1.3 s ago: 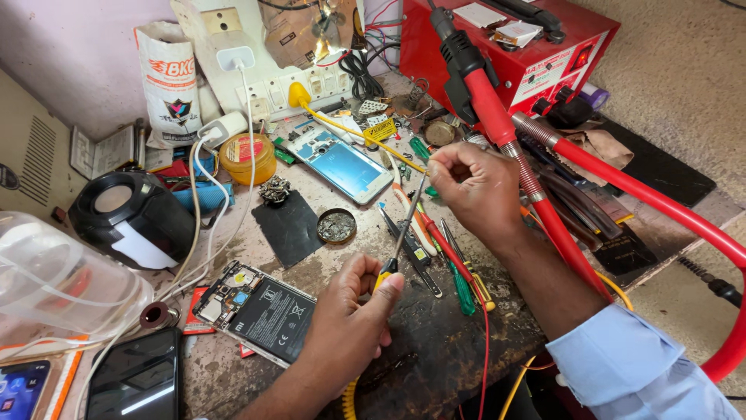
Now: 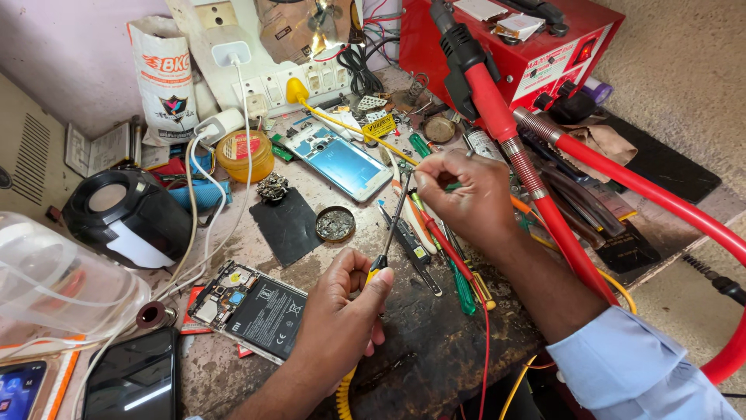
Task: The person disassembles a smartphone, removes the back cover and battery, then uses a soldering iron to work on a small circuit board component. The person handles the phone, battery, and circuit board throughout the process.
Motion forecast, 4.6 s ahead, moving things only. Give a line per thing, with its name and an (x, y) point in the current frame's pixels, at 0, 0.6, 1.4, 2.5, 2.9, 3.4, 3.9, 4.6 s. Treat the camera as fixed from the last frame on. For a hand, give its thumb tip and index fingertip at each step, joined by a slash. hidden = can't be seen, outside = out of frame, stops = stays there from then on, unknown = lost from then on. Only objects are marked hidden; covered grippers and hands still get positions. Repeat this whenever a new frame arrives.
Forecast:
left hand: (389, 275)/(381, 281) (394, 280)/(378, 283) (390, 287)/(369, 286) (394, 274)/(382, 287) (396, 274)/(383, 281) (383, 275)/(369, 271) (392, 283)/(377, 279) (387, 278)/(370, 277)

